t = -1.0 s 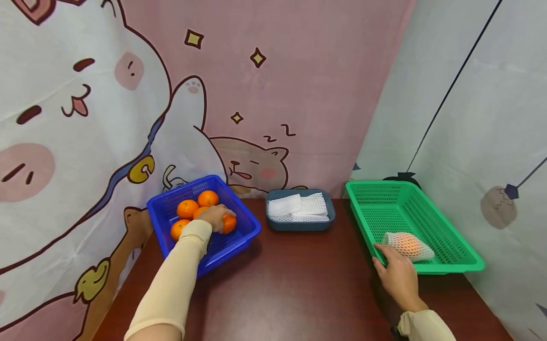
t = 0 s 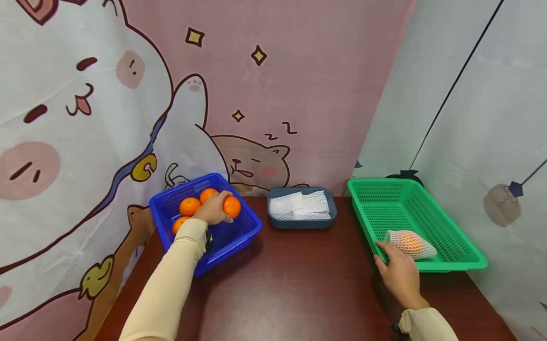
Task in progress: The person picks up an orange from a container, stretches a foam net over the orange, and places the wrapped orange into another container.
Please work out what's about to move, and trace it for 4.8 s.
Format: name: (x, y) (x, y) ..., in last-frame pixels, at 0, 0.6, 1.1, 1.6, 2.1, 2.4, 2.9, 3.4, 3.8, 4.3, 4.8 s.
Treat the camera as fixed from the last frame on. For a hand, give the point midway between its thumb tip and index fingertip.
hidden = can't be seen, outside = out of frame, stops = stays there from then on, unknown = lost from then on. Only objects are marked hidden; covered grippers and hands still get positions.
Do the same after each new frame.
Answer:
orange: (231, 207) (257, 210) (284, 240) (290, 259) (291, 266) stops
left hand: (238, 208) (266, 209) (293, 240) (299, 260) (300, 265) (299, 266) (299, 266) (295, 259) (266, 236) (243, 243) (242, 246)

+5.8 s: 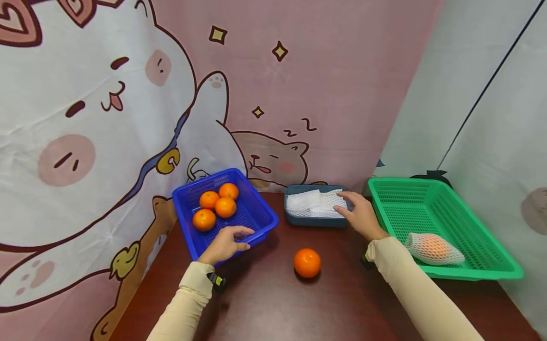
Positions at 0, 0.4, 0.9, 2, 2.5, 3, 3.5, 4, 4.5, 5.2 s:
white foam net sleeve: (303, 201) (303, 201) (303, 201) (317, 203) (295, 228) (296, 226) (298, 228) (308, 236) (312, 237) (325, 230)
left hand: (257, 241) (257, 240) (257, 240) (258, 237) (303, 236) (302, 231) (304, 232) (309, 238) (312, 230) (317, 238)
right hand: (342, 202) (319, 194) (317, 200) (333, 201) (313, 219) (310, 227) (311, 232) (321, 235) (311, 237) (330, 228)

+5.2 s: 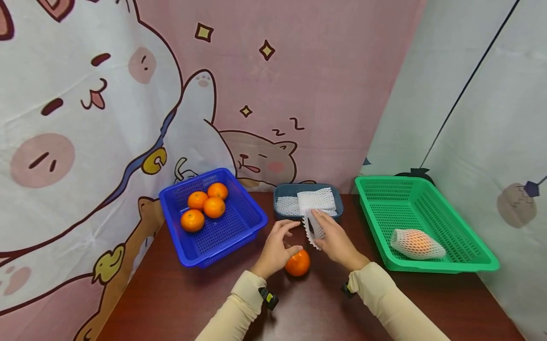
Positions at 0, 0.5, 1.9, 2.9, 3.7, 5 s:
orange: (297, 261) (299, 260) (293, 234) (286, 240) (284, 235) (283, 235)
white foam net sleeve: (315, 228) (315, 229) (306, 239) (299, 227) (291, 228) (285, 233)
left hand: (307, 237) (310, 259) (296, 232) (294, 239) (287, 233) (288, 232)
right hand: (318, 227) (321, 229) (303, 236) (305, 238) (304, 238) (298, 242)

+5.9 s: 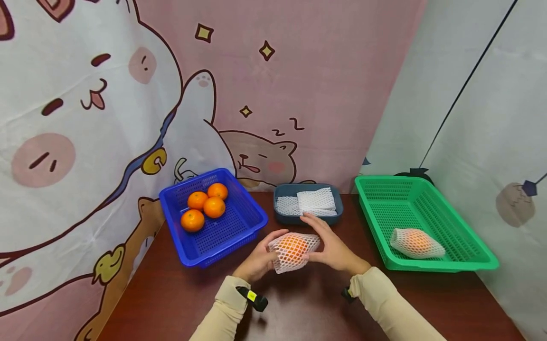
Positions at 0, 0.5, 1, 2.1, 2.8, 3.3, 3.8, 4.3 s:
orange: (293, 250) (301, 250) (300, 246) (305, 252) (311, 253) (315, 251) (337, 231) (389, 225)
white foam net sleeve: (293, 251) (299, 252) (299, 247) (303, 252) (308, 254) (313, 251) (335, 231) (385, 225)
left hand: (291, 244) (297, 244) (301, 242) (286, 233) (257, 233) stops
right hand: (307, 238) (304, 247) (303, 245) (307, 250) (314, 253) (318, 250) (343, 230) (394, 223)

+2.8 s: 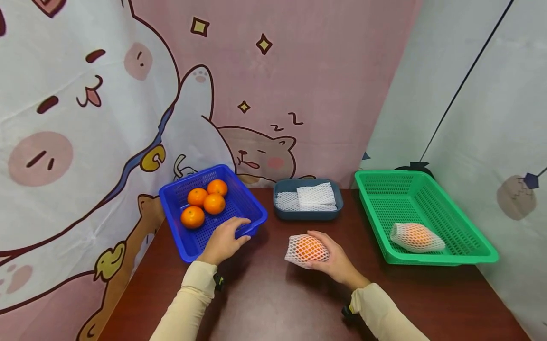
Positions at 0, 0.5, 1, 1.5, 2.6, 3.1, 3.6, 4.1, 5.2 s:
orange: (310, 249) (315, 247) (336, 226) (389, 220) (403, 231) (398, 237) (396, 235) hidden hidden
white foam net sleeve: (308, 250) (312, 247) (334, 226) (385, 220) (400, 231) (396, 237) (394, 234) hidden hidden
left hand: (257, 230) (256, 231) (256, 231) (255, 231) (255, 231) (255, 231) (255, 231) (255, 231) (213, 195)
right hand: (313, 248) (318, 245) (343, 226) (394, 218) (406, 230) (401, 235) (392, 228) (385, 237) (385, 239)

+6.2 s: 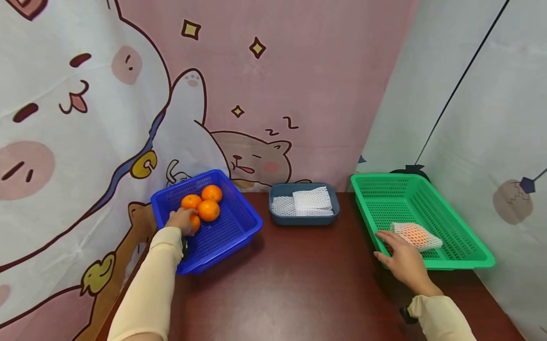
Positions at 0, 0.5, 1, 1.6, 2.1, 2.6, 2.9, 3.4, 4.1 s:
orange: (190, 224) (192, 222) (204, 206) (245, 205) (276, 232) (289, 239) stops
left hand: (201, 223) (201, 221) (212, 204) (254, 202) (289, 230) (301, 239) (301, 241) (299, 240) (294, 233)

